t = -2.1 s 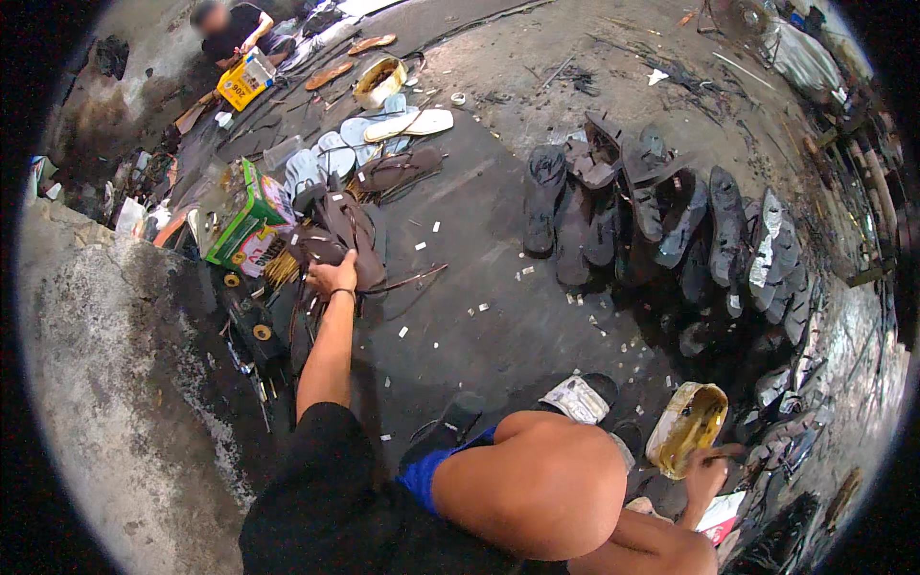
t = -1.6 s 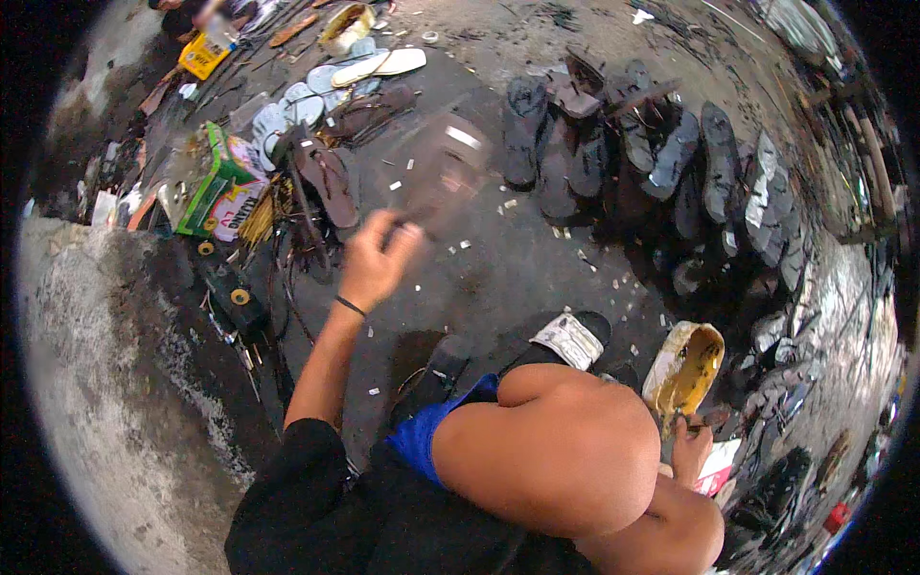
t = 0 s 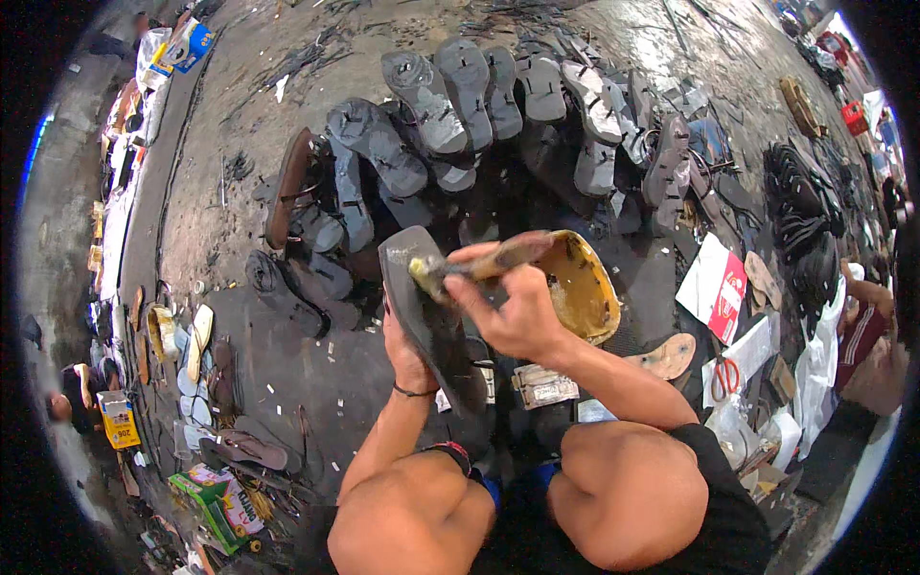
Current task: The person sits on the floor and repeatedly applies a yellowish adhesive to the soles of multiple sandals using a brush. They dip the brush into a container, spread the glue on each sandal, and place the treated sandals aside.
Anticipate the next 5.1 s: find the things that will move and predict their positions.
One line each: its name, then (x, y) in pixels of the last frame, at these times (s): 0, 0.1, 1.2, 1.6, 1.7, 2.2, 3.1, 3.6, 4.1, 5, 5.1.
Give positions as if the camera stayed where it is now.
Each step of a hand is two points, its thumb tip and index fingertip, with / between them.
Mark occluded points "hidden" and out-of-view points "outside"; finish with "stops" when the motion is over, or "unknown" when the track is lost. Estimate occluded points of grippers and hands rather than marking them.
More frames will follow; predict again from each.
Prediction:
wooden-handled glue brush: (477, 264) (482, 245) (462, 270) (483, 250) (523, 226) (579, 232) (643, 311) (570, 298) (447, 270) (455, 279) (449, 287)
brown flip-flop with dark sole: (430, 316) (423, 320) (394, 234) (384, 247) (378, 239) (324, 167) stops
black flip-flop with sparkly strap: (428, 482) (428, 482) (428, 482) (428, 482) (428, 482) (428, 482) (428, 482) (355, 368) (405, 328) (405, 288) (392, 269)
left hand: (382, 290)/(411, 264) (376, 290)/(410, 265) (357, 252)/(415, 240) (337, 255)/(388, 234) (335, 258)/(390, 238) (334, 326)/(325, 308) (370, 405)/(367, 390) (369, 344)/(336, 341) (372, 305)/(399, 280) (362, 305)/(411, 287) (345, 288)/(400, 270)
right hand: (461, 270)/(464, 252) (475, 246)/(478, 232) (449, 274)/(451, 255) (471, 257)/(473, 241) (490, 238)/(492, 226) (560, 242)/(559, 229) (630, 325)/(638, 315) (551, 321)/(548, 305) (427, 293)/(424, 275) (443, 288)/(443, 270) (434, 301)/(435, 281)

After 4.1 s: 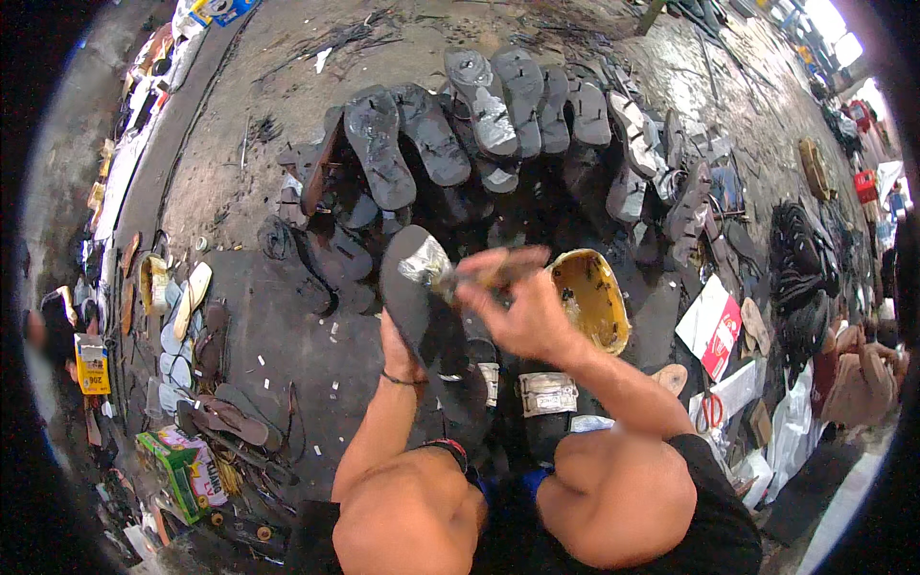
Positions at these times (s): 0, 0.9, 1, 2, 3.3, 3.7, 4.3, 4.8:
wooden-handled glue brush: (489, 273) (496, 283) (490, 290) (549, 248) (652, 332) (635, 376) (580, 264) (539, 277)
black flip-flop with sparkly strap: (428, 323) (440, 283) (433, 261) (417, 241) (458, 109) stops
brown flip-flop with dark sole: (234, 421) (234, 421) (234, 421) (234, 421) (290, 369) (459, 345) (479, 309) (470, 299)
left hand: (396, 295)/(426, 276) (390, 293)/(440, 284) (378, 272)/(433, 265) (380, 248)/(417, 232) (311, 409)/(308, 401) (447, 372)/(435, 360) (468, 274)/(490, 275) (444, 276)/(468, 267)
right hand: (466, 292)/(465, 274) (483, 290)/(484, 273) (474, 301)/(476, 282) (503, 271)/(506, 261) (639, 345)/(649, 338) (624, 384)/(631, 381) (542, 281)/(546, 262) (509, 289)/(514, 269)

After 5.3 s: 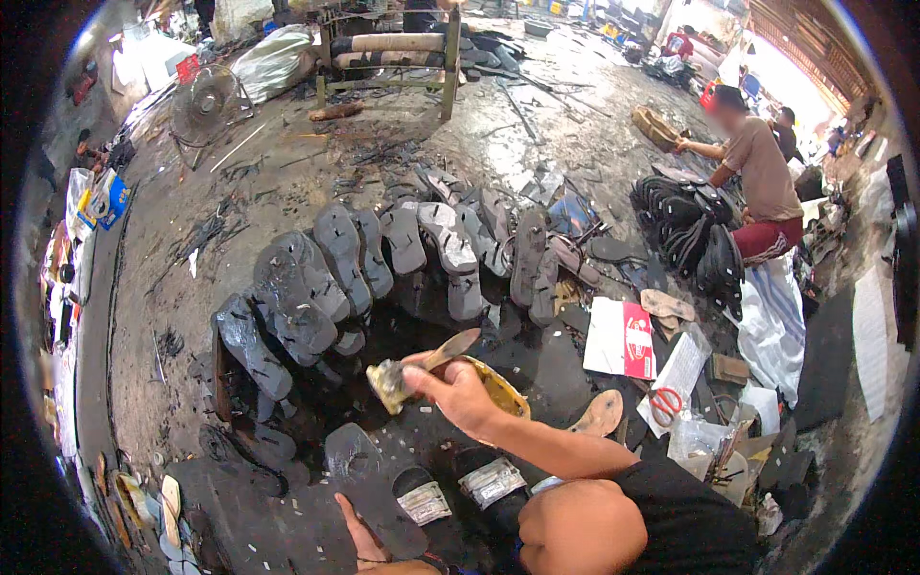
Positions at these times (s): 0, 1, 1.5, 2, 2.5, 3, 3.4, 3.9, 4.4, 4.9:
wooden-handled glue brush: (423, 364) (382, 400) (511, 372) (505, 362) (554, 377) (531, 412) (368, 406) (388, 394) (396, 392) (389, 372)
brown flip-flop with dark sole: (371, 489) (324, 400) (371, 238) (393, 240) stops
brown flip-flop with dark sole: outside outside outside outside outside (371, 496) (374, 464) (387, 460) (354, 455) (335, 404)
left hand: (331, 486)/(361, 467) (288, 409)/(330, 397) (351, 262)/(364, 255) (309, 552)/(293, 553) (300, 574)/(290, 570) (425, 491)/(388, 467) (332, 438)/(353, 421) (328, 434)/(347, 418) (326, 460)/(370, 444) (302, 411)/(342, 393)
right hand: (402, 380)/(393, 374) (376, 423)/(374, 410) (490, 382)/(486, 369) (490, 374)/(492, 361) (546, 389)/(553, 379) (522, 437)/(526, 427) (367, 423)/(363, 405) (371, 407)/(369, 396) (389, 397)/(387, 400) (365, 429)/(362, 421)

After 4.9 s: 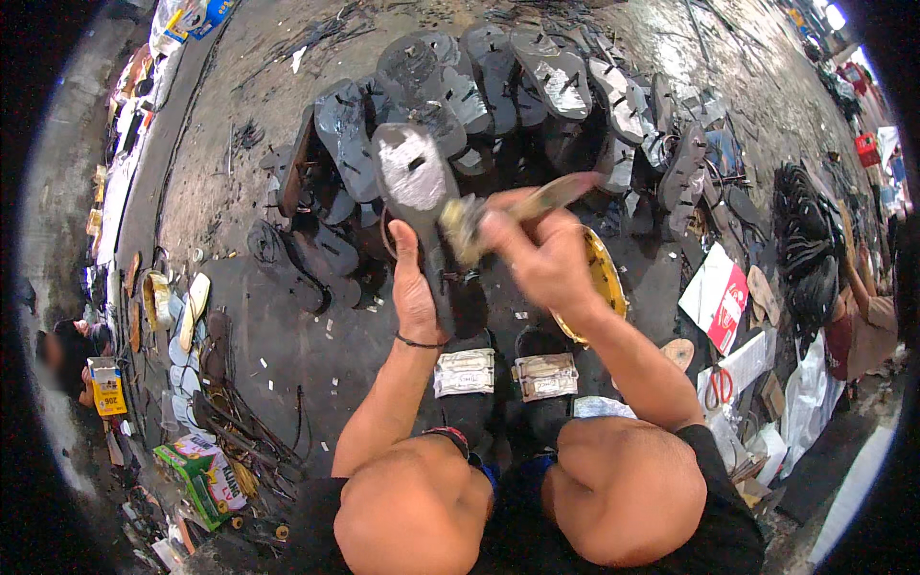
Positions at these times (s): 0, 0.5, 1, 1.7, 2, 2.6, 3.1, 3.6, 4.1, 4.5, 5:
wooden-handled glue brush: (517, 210) (600, 236) (594, 230) (635, 101) (611, 86) (510, 123) (613, 115) (550, 92) (470, 117) (475, 121) (521, 120)
brown flip-flop with dark sole: (428, 227) (478, 161) (497, 70) stops
brown flip-flop with dark sole: hidden hidden hidden hidden (213, 410) (330, 409) stops
brown flip-flop with dark sole: hidden hidden hidden hidden hidden (350, 392) (375, 442) stops
brown flip-flop with dark sole: hidden hidden hidden hidden hidden (371, 474) (381, 440) stops
brown flip-flop with dark sole: (216, 349) (216, 349) (216, 349) (216, 349) (216, 349) (216, 349) (218, 356) (355, 310) stops
black flip-flop with sparkly strap: (211, 488) (211, 488) (211, 488) (211, 488) (211, 488) (211, 488) (211, 488) (252, 475) (310, 427) stops
bunch of dark sandal straps: hidden hidden hidden (260, 531) (260, 531) (260, 531) (260, 531) (260, 531) (328, 554) (331, 522) (288, 530)
left hand: (382, 226)/(437, 218) (442, 150)/(491, 144) (360, 364)/(362, 352) (242, 390)/(192, 391) (243, 408)/(211, 409) (362, 440)/(338, 418) (223, 345)/(221, 341) (287, 471)/(268, 467) (313, 522)/(309, 521) (329, 521)/(327, 520) (283, 527)/(280, 521)
right hand: (461, 269)/(458, 258) (562, 256)/(559, 232) (580, 232)/(572, 218) (621, 119)/(615, 99) (589, 107)/(585, 87) (505, 142)/(505, 126) (604, 135)/(605, 118) (542, 110)/(544, 99) (465, 139)/(469, 133) (472, 140)/(473, 124) (512, 138)/(513, 127)

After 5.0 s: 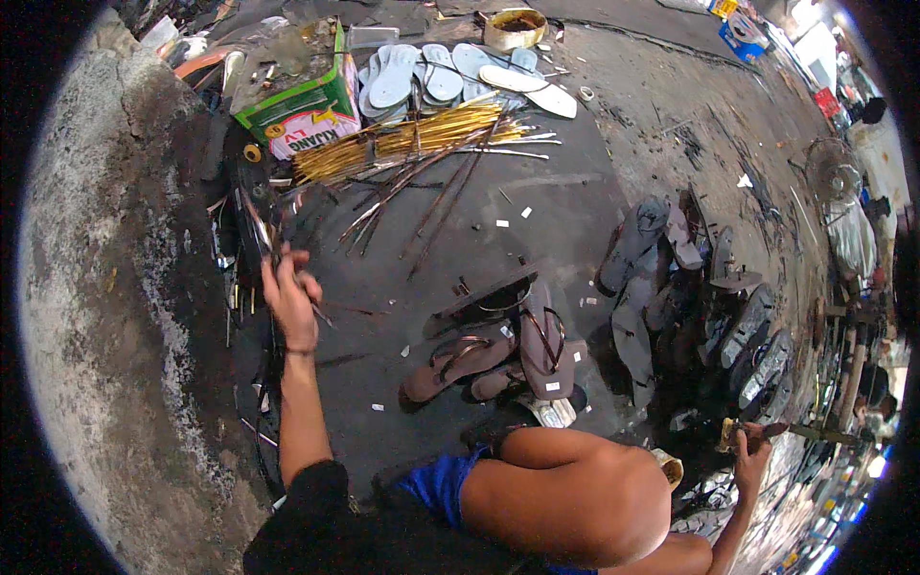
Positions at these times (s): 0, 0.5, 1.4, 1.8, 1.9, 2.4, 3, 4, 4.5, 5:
wooden-handled glue brush: (752, 433) (743, 450) (668, 505) (643, 507) (642, 492) (629, 509) (628, 503) (699, 486) (709, 450) (717, 466)
brown flip-flop with dark sole: (632, 339) (632, 339) (632, 339) (622, 361) (620, 367) (607, 391) (621, 360) (609, 410) (630, 418) (649, 407)
bunch of dark sandal straps: (269, 244) (269, 323) hidden hidden hidden hidden hidden hidden hidden hidden
left hand: (291, 254)/(294, 244) (415, 199)/(411, 188) (619, 399)/(640, 402) (663, 372)/(679, 369) (629, 368)/(657, 351) (615, 409)/(631, 402) (623, 386)/(639, 376) (651, 410)/(650, 413) (681, 402)/(672, 409) (689, 403)/(690, 398)
right hand: (743, 431)/(746, 426) (732, 454)/(739, 448) (665, 506)/(667, 507) (638, 503)/(640, 505) (632, 497)/(632, 498) (617, 508)/(624, 509) (618, 505)/(622, 507) (695, 483)/(700, 478) (706, 456)/(713, 452) (713, 455)/(714, 454)

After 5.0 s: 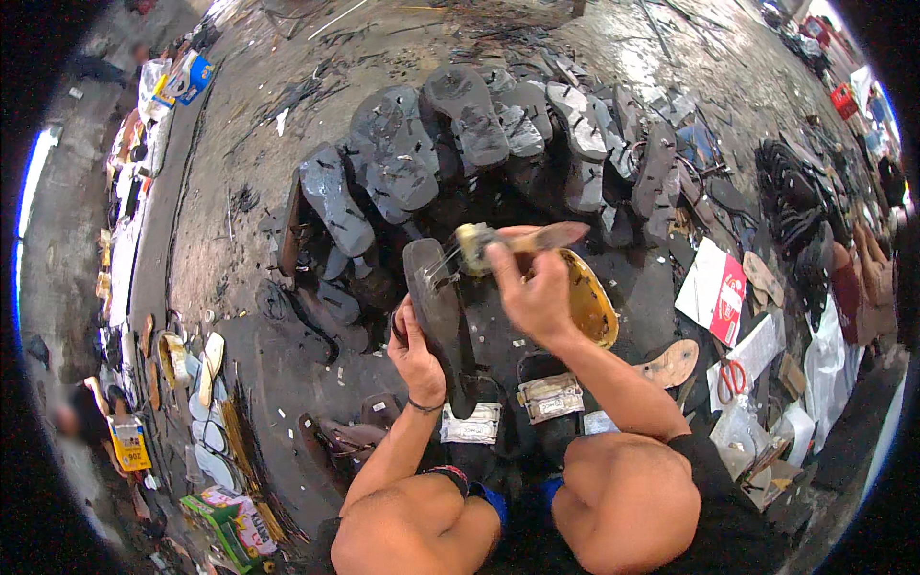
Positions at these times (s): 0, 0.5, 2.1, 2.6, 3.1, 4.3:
wooden-handled glue brush: (517, 241) (463, 284) (621, 278) (609, 333) (468, 275) (453, 303)
brown flip-flop with dark sole: (356, 436) (356, 436) (356, 436) (444, 377) (448, 340) (387, 293)
brown flip-flop with dark sole: (440, 325) (403, 327) (278, 223) stops
left hand: (402, 314)/(412, 293) (379, 336)/(418, 325) (364, 461)/(338, 456) (451, 390)/(443, 371) (410, 298)/(444, 284) (349, 294)/(397, 280)
right hand: (489, 260)/(492, 252) (453, 303)/(451, 293) (589, 299)/(598, 290) (598, 346)/(609, 336) (465, 292)/(469, 272) (449, 300)/(452, 290)

